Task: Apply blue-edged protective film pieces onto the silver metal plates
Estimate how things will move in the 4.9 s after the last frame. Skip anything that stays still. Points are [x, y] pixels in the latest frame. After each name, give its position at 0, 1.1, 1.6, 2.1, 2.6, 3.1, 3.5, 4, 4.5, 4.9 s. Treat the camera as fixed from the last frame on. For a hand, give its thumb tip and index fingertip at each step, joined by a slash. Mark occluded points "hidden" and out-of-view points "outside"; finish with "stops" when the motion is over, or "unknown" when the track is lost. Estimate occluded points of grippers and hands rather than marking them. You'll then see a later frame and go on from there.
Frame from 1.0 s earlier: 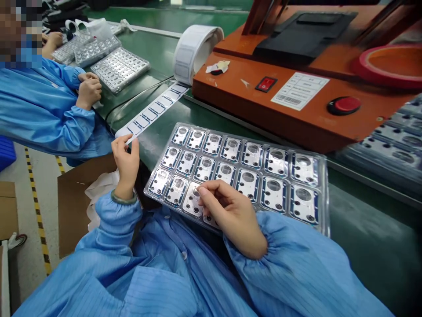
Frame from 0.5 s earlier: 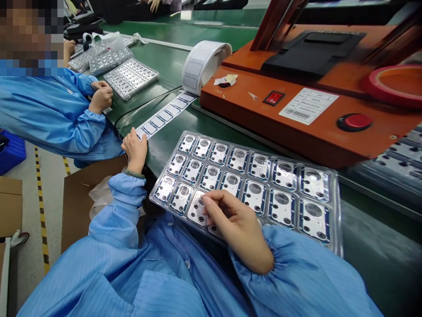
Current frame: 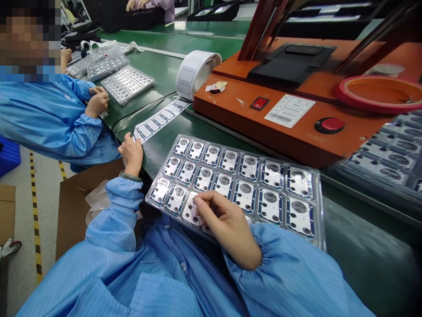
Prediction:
blue-edged protective film piece: [139, 135] [138, 131] [176, 161] [192, 185] [192, 184] [196, 204] stops
left hand: [138, 139]/[130, 133] [140, 136]/[139, 135] [170, 166]/[167, 162] [181, 190]/[179, 184] [182, 190]/[177, 185] [185, 207]/[184, 208] [187, 209]/[187, 211] stops
right hand: [195, 199]/[193, 204] [196, 199]/[193, 206] [206, 192]/[201, 189] [199, 196]/[199, 202] [199, 199]/[199, 205] [203, 218]/[203, 226] [199, 217]/[200, 227] [198, 218]/[197, 225] stops

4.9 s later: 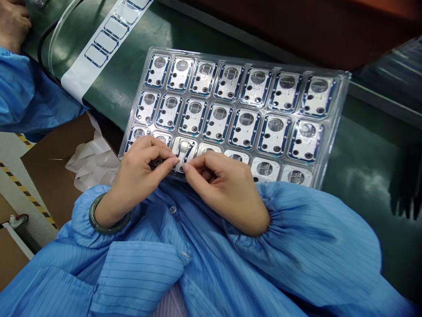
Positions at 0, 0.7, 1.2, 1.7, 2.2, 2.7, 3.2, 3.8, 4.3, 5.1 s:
blue-edged protective film piece: [184, 152] [182, 154] [182, 152] [183, 153] [183, 153] [178, 155] [180, 145] [203, 126] stops
silver metal plate: [184, 153] [184, 153] [184, 153] [184, 153] [184, 153] [184, 153] [182, 154] [204, 126] stops
left hand: [176, 159]/[176, 162] [170, 163]/[173, 162] [170, 161]/[173, 159] [170, 160]/[172, 158] [171, 163]/[173, 157] [168, 163]/[169, 157] [167, 159]/[163, 152] [180, 145]/[183, 134] [189, 140]/[195, 137] [196, 150]/[203, 133]
right hand: [186, 165]/[187, 176] [187, 168]/[186, 176] [186, 168]/[185, 177] [190, 167]/[187, 174] [188, 168]/[190, 175] [180, 169]/[185, 171] [190, 163]/[193, 167] [219, 149]/[219, 154] [224, 147]/[222, 153] [219, 146]/[215, 148]

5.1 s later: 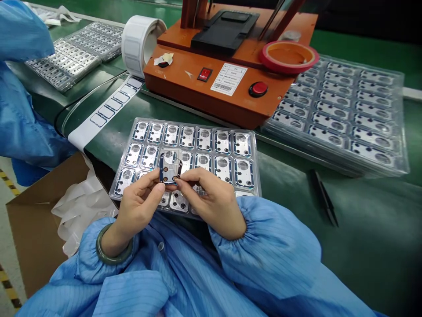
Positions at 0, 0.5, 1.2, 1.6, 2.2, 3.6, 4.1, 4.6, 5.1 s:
blue-edged protective film piece: [170, 166] [168, 167] [168, 169] [167, 170] [167, 170] [164, 176] [164, 177] [163, 179] [162, 181]
silver metal plate: [170, 166] [168, 167] [168, 169] [166, 170] [167, 170] [164, 176] [164, 178] [163, 179] [162, 182]
left hand: [166, 184]/[171, 172] [158, 176]/[167, 173] [155, 174]/[166, 175] [154, 176]/[164, 174] [155, 176]/[161, 170] [156, 174]/[161, 170] [155, 174]/[160, 173] [154, 172]/[158, 175] [152, 173]/[158, 179]
right hand: [181, 181]/[178, 182] [178, 183]/[176, 185] [177, 184]/[175, 186] [176, 185]/[175, 186] [176, 185]/[174, 187] [174, 189]/[173, 192] [173, 191]/[172, 193] [172, 194]/[172, 195] [170, 195]/[169, 197]

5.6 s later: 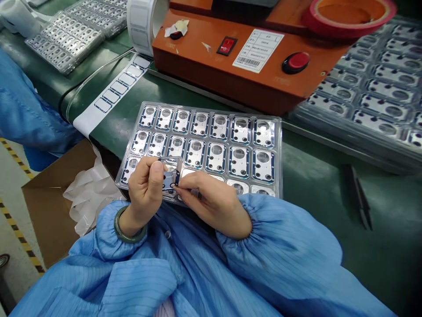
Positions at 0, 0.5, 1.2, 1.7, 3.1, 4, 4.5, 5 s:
blue-edged protective film piece: [171, 174] [170, 173] [172, 171] [171, 171] [169, 175] [176, 167] [187, 172] [187, 173]
silver metal plate: [170, 175] [170, 173] [171, 171] [171, 171] [169, 175] [177, 168] [187, 172] [187, 177]
left hand: [156, 163]/[166, 171] [156, 166]/[169, 167] [154, 161]/[167, 166] [155, 159]/[170, 167] [151, 162]/[168, 170] [178, 172]/[180, 164] [190, 181]/[189, 169] [194, 186]/[197, 175]
right hand: [179, 189]/[177, 192] [181, 186]/[180, 190] [179, 187]/[183, 191] [179, 186]/[183, 190] [181, 191]/[180, 194] [186, 191]/[185, 182] [201, 174]/[203, 158] [193, 174]/[184, 166]

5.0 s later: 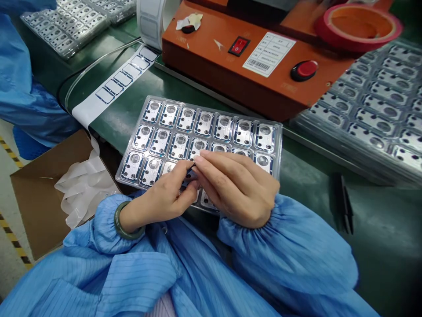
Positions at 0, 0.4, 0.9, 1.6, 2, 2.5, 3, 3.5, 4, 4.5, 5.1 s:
right hand: [199, 173]/[192, 163] [200, 173]/[193, 166] [200, 174]/[197, 166] [202, 170]/[200, 164] [204, 166]/[203, 165] [203, 163]/[204, 163] [206, 163]/[206, 152] [201, 162]/[199, 161] [204, 157]/[202, 166] [199, 161]/[202, 168] [207, 156]/[204, 167]

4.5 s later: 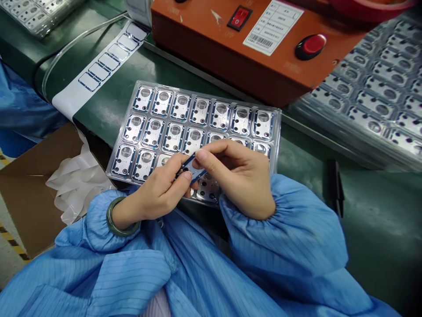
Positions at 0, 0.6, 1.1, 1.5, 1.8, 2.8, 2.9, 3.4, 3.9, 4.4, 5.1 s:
blue-edged protective film piece: [193, 167] [191, 165] [188, 163] [186, 163] [186, 161] [191, 166] [191, 169] [202, 169] [200, 170] [200, 171] [201, 175]
silver metal plate: [193, 168] [191, 165] [188, 164] [186, 164] [186, 162] [191, 166] [191, 170] [202, 169] [200, 170] [200, 171] [201, 175]
left hand: [192, 172]/[196, 169] [188, 170]/[193, 166] [185, 168]/[189, 164] [183, 169]/[189, 163] [180, 168]/[187, 160] [184, 169]/[192, 155] [183, 164]/[192, 153] [187, 161]/[192, 160] [187, 161]/[189, 164] [189, 164]/[187, 167] [188, 165]/[186, 175]
right hand: [194, 153]/[198, 160] [203, 147]/[199, 159] [207, 145]/[200, 158] [198, 153]/[199, 165] [202, 151]/[198, 162] [196, 171]/[206, 173] [198, 174]/[208, 175] [204, 164]/[215, 169] [204, 167]/[213, 170] [203, 168]/[213, 171] [204, 168]/[208, 171]

